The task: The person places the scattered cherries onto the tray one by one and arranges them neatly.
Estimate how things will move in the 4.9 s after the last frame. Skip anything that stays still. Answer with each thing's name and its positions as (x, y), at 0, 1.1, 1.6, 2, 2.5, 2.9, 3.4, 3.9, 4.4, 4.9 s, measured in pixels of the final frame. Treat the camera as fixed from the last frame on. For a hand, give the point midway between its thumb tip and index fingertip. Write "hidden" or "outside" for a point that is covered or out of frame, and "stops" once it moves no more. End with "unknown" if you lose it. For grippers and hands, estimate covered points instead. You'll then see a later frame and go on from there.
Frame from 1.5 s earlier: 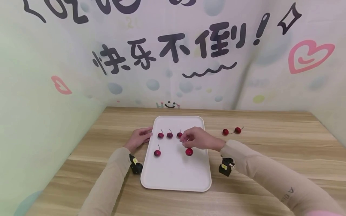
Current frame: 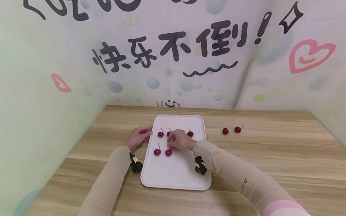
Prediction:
right hand: (167, 144) (168, 145) (167, 145) (168, 146) (175, 145) (193, 140) (225, 128) (241, 122) (242, 125) (241, 127)

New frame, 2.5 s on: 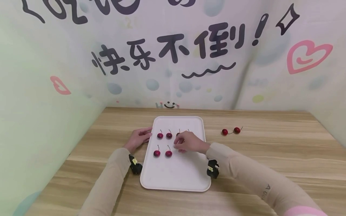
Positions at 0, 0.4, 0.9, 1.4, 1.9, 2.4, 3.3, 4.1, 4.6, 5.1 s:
red cherry with stem: (237, 130) (237, 130) (237, 130) (237, 130) (237, 130) (237, 130) (236, 132) (233, 133) (233, 133) (231, 135)
right hand: (174, 146) (192, 141) (224, 129) (240, 122) (241, 125) (240, 127) (239, 129) (238, 130) (237, 130) (234, 131)

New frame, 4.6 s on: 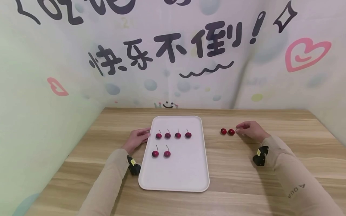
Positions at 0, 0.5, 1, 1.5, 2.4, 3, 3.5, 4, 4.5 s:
red cherry with stem: (231, 132) (229, 134) (228, 136) (227, 136) (222, 137) (221, 137) (221, 136) (222, 138) (212, 142)
right hand: (236, 130) (233, 130) (232, 132) (233, 132) (229, 130) (227, 129) (225, 129) (222, 129) (211, 132)

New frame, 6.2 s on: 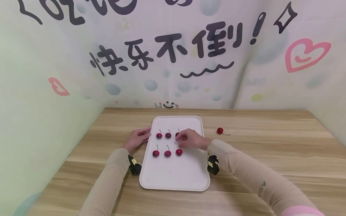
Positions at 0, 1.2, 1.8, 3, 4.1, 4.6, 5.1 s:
right hand: (177, 143) (177, 146) (178, 146) (201, 140) (223, 130) (223, 132) (221, 134)

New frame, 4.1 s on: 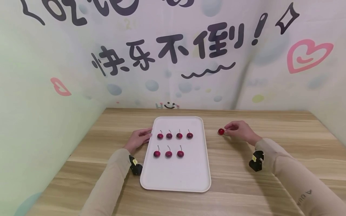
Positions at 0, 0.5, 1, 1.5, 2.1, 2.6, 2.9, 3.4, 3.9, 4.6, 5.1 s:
red cherry with stem: (221, 131) (221, 132) (219, 132) (219, 133) (219, 133) (218, 132) (219, 130) (216, 133) (210, 135) (201, 144) (195, 150)
right hand: (224, 131) (224, 132) (222, 135) (222, 135) (223, 134) (219, 131) (219, 129) (220, 128) (213, 129) (201, 136) (194, 142)

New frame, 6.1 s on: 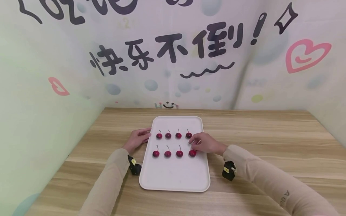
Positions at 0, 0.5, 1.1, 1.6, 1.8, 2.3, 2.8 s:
right hand: (190, 146) (190, 146) (190, 147) (189, 147) (189, 147) (191, 145) (199, 143)

